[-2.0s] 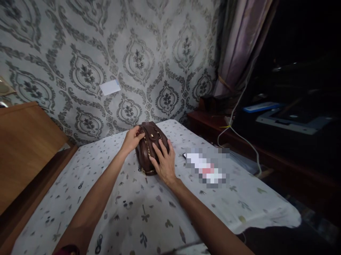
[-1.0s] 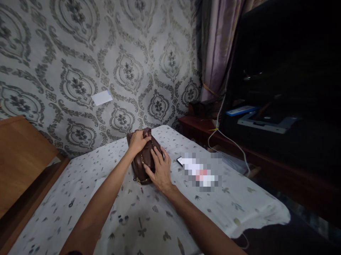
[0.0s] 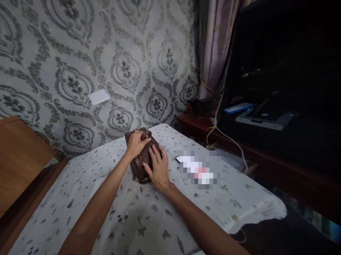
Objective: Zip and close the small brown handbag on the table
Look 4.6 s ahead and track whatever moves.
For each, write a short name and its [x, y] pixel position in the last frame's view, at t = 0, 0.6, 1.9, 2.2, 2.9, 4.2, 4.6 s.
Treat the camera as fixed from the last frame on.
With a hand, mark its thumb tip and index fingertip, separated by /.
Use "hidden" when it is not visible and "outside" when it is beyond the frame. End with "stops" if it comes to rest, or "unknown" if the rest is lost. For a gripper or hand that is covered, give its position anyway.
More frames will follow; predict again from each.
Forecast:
left hand: [149, 138]/[148, 139] [137, 143]/[135, 144] [135, 152]/[138, 146] [137, 154]/[138, 147] [135, 142]/[133, 144] [138, 146]/[137, 148] [138, 143]/[141, 134]
right hand: [145, 161]/[148, 147] [144, 162]/[146, 149] [146, 163]/[139, 156] [146, 163]/[139, 156] [145, 163]/[139, 155] [145, 163]/[139, 154] [148, 166]/[147, 154]

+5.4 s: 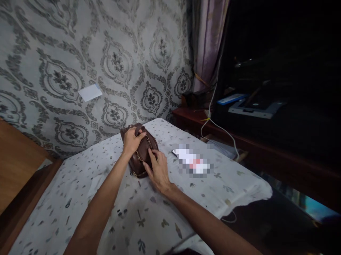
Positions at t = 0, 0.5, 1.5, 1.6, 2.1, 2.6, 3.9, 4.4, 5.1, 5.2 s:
left hand: [144, 132]/[141, 135] [144, 133]/[142, 135] [146, 135]/[144, 137] [146, 135]/[144, 138] [148, 138]/[145, 139] [138, 137]/[137, 137] [133, 141]/[128, 146] [133, 143]/[131, 147] [133, 142]/[136, 141] [137, 143]/[143, 136]
right hand: [145, 162]/[147, 148] [145, 160]/[147, 149] [146, 160]/[147, 149] [145, 159]/[146, 149] [144, 160]/[147, 149] [145, 160]/[146, 149] [143, 160]/[137, 153] stops

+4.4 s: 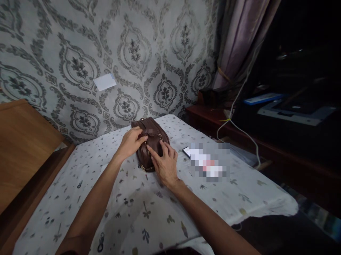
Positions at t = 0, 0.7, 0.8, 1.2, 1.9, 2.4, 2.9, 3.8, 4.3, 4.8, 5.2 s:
left hand: [145, 137]/[143, 140] [145, 136]/[148, 135] [149, 137]/[155, 131] [159, 131]/[159, 131] [159, 132]/[158, 133] [160, 133]/[158, 135] [161, 134]/[158, 138] [161, 135]/[159, 137] [162, 137]/[159, 139] [163, 138]/[160, 141] [147, 137]/[141, 141]
right hand: [154, 155]/[147, 146] [153, 155]/[148, 147] [153, 155]/[148, 147] [153, 155]/[153, 145] [151, 154]/[153, 142] [151, 155]/[154, 143] [152, 155]/[154, 143] [155, 156]/[156, 145] [156, 155]/[156, 146] [156, 155]/[157, 145] [156, 158]/[148, 151]

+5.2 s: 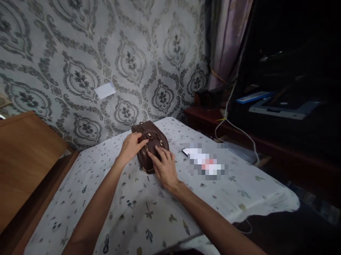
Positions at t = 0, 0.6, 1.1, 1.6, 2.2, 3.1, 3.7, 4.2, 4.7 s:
left hand: [146, 139]/[141, 144] [145, 141]/[140, 146] [145, 141]/[143, 146] [147, 144]/[143, 149] [146, 143]/[147, 143] [160, 138]/[159, 141] [163, 143]/[160, 144] [148, 139]/[147, 143] [144, 145]/[144, 147]
right hand: [155, 160]/[148, 153] [155, 161]/[148, 151] [155, 163]/[147, 153] [155, 162]/[148, 152] [159, 160]/[152, 151] [165, 162]/[161, 147] [164, 163]/[162, 146] [156, 164]/[152, 155] [157, 166]/[150, 155]

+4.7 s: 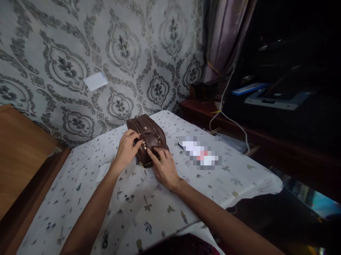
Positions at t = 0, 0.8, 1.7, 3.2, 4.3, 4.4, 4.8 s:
left hand: [141, 139]/[140, 142] [142, 141]/[141, 145] [144, 142]/[147, 131] [157, 135]/[154, 137] [159, 137]/[156, 140] stops
right hand: [155, 160]/[147, 149] [154, 162]/[146, 149] [154, 161]/[147, 149] [157, 161]/[157, 144] stops

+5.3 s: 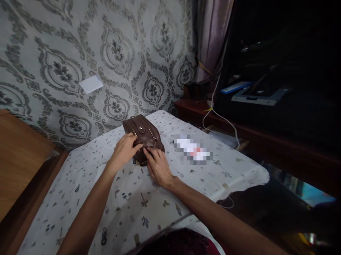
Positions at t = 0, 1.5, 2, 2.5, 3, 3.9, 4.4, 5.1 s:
left hand: [140, 143]/[137, 146] [142, 149]/[142, 152] [155, 140]/[154, 137] [154, 137]/[152, 139] [154, 138]/[152, 140] [145, 148]/[149, 148] [157, 168]/[162, 162] [152, 182]/[159, 173]
right hand: [149, 162]/[142, 148] [151, 161]/[142, 154] [155, 156]/[149, 148] [155, 158]/[149, 148] [154, 158]/[148, 148] [162, 150]/[158, 146] [160, 152]/[155, 153] [193, 156]/[198, 143]

